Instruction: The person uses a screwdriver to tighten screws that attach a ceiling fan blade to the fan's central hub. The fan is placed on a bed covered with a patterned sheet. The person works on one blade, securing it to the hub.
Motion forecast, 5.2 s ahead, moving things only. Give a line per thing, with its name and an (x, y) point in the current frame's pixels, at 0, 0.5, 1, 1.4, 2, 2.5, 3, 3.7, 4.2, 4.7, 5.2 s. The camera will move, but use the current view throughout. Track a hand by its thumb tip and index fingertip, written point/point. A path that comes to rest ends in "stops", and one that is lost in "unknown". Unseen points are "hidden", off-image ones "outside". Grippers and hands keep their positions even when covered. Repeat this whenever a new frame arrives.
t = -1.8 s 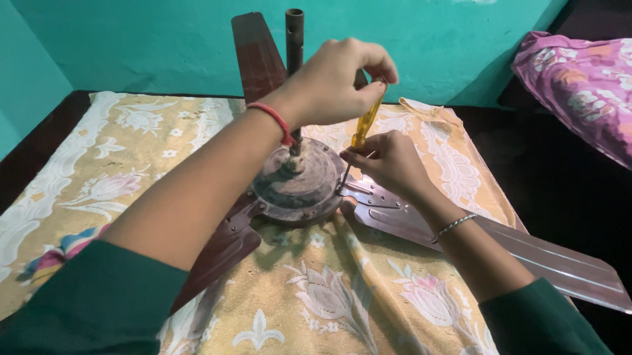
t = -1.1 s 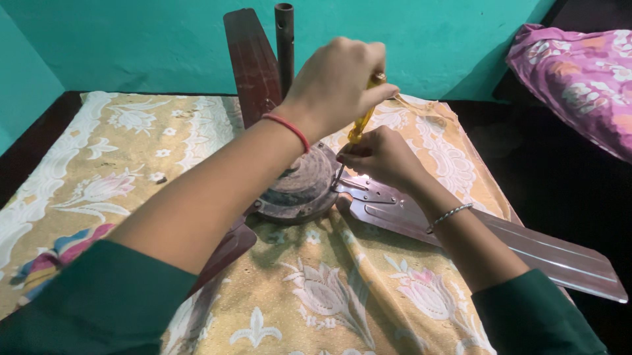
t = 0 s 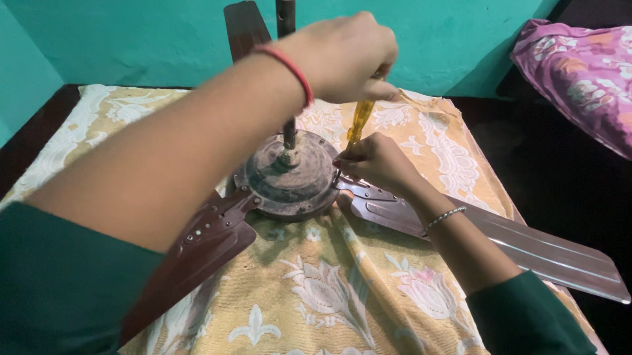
yellow-handled screwdriver: (357, 126) (358, 127) (357, 123) (358, 125) (363, 129) (359, 129) (359, 132) (363, 135) (360, 132) (359, 133) (365, 137)
left hand: (386, 100)/(377, 71) (380, 93)/(368, 74) (383, 79)/(395, 62) (386, 77)/(388, 62) (402, 86)/(403, 68) (386, 82)/(388, 67) (377, 88)/(390, 67) (410, 90)/(393, 82) (401, 75)/(390, 68) (391, 86)/(389, 71) (403, 95)/(405, 79)
right hand: (339, 164)/(338, 162) (337, 156)/(345, 154) (338, 152)/(350, 156) (342, 152)/(349, 151) (343, 159)/(347, 155) (339, 156)/(348, 162) (344, 161)/(351, 162) (349, 159)/(356, 157) (345, 162)/(352, 161) (348, 168)/(347, 164) (350, 165)/(349, 155)

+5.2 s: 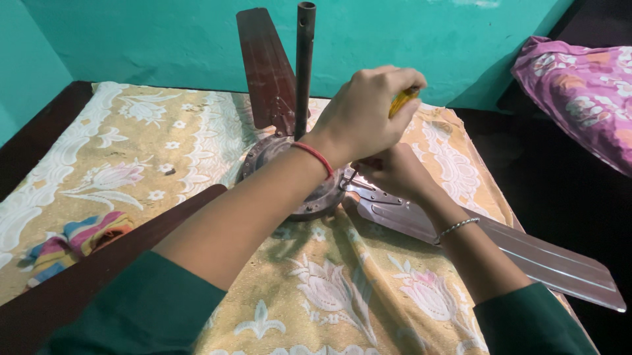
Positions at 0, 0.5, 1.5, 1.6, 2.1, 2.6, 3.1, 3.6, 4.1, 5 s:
left hand: (416, 102)/(418, 86) (418, 89)/(404, 74) (394, 89)/(393, 71) (396, 92)/(398, 73) (413, 99)/(411, 75) (413, 97)/(405, 80) (402, 101)/(408, 74) (413, 98)/(413, 79) (405, 89)/(404, 67) (409, 113)/(405, 90)
right hand: (357, 169)/(356, 159) (358, 152)/(362, 157) (354, 163)/(363, 166) (355, 163)/(362, 165) (356, 162)/(357, 149) (354, 169)/(353, 159) (357, 171)/(358, 165) (358, 170)/(357, 162) (355, 155)/(356, 153) (359, 166)/(358, 160)

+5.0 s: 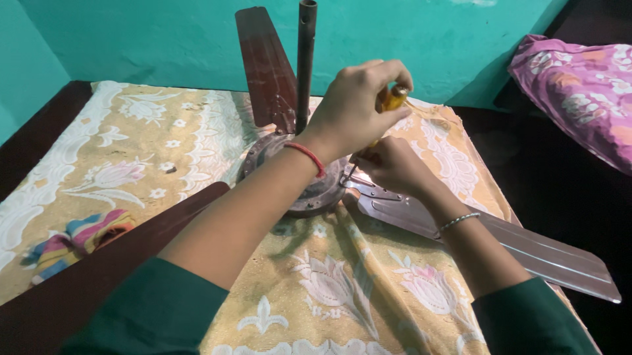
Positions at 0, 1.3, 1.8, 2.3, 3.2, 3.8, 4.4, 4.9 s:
left hand: (407, 111)/(404, 88) (398, 101)/(390, 74) (409, 108)/(408, 89) (407, 100)/(410, 79) (406, 109)/(393, 89) (408, 115)/(392, 103) (411, 118)/(397, 105) (409, 118)/(408, 92)

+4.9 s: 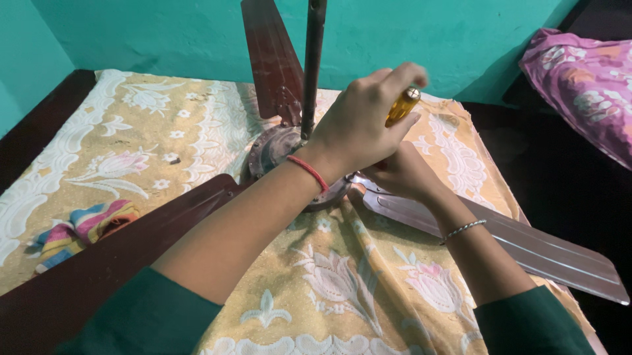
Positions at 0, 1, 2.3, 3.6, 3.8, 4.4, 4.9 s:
left hand: (418, 114)/(417, 87) (426, 96)/(424, 75) (424, 96)/(425, 79) (423, 104)/(421, 82) (427, 106)/(427, 85) (428, 95)/(433, 70) (424, 90)/(422, 75)
right hand: (358, 168)/(360, 157) (366, 152)/(373, 156) (365, 156)/(370, 154) (361, 164)/(366, 155) (364, 166)/(368, 159) (363, 161)/(368, 149) (368, 145)/(372, 148)

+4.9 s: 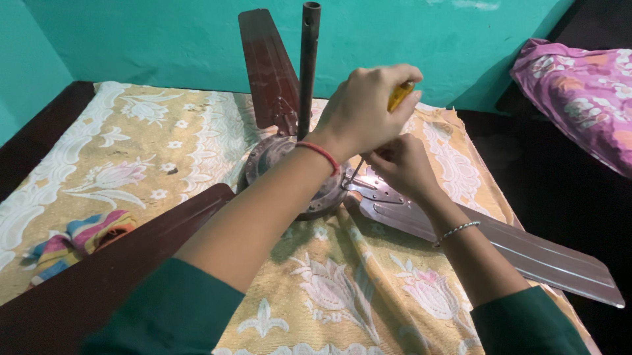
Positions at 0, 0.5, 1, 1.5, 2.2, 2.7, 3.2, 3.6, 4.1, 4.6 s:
right hand: (364, 152)/(368, 154) (368, 160)/(372, 150) (357, 155)/(363, 158) (360, 155)/(364, 157) (359, 161)/(368, 166) stops

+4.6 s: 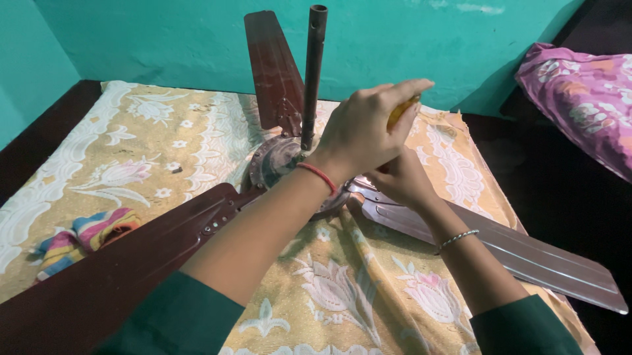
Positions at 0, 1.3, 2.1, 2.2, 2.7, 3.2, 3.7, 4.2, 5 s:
yellow-handled screwdriver: (381, 143) (376, 138) (379, 137) (380, 137) (391, 133) (394, 135) stops
left hand: (422, 107)/(429, 84) (417, 93)/(415, 76) (424, 101)/(410, 81) (424, 101)/(411, 83) (436, 88)/(430, 78) (443, 95)/(435, 75) (432, 93)/(430, 72) (441, 95)/(438, 76) (433, 103)/(438, 76)
right hand: (361, 168)/(366, 166) (363, 160)/(367, 160) (366, 158)/(372, 162) (366, 158)/(371, 162) (373, 153)/(372, 159) (376, 152)/(373, 157) (374, 159)/(374, 167) (369, 168)/(369, 151) (372, 161)/(376, 148)

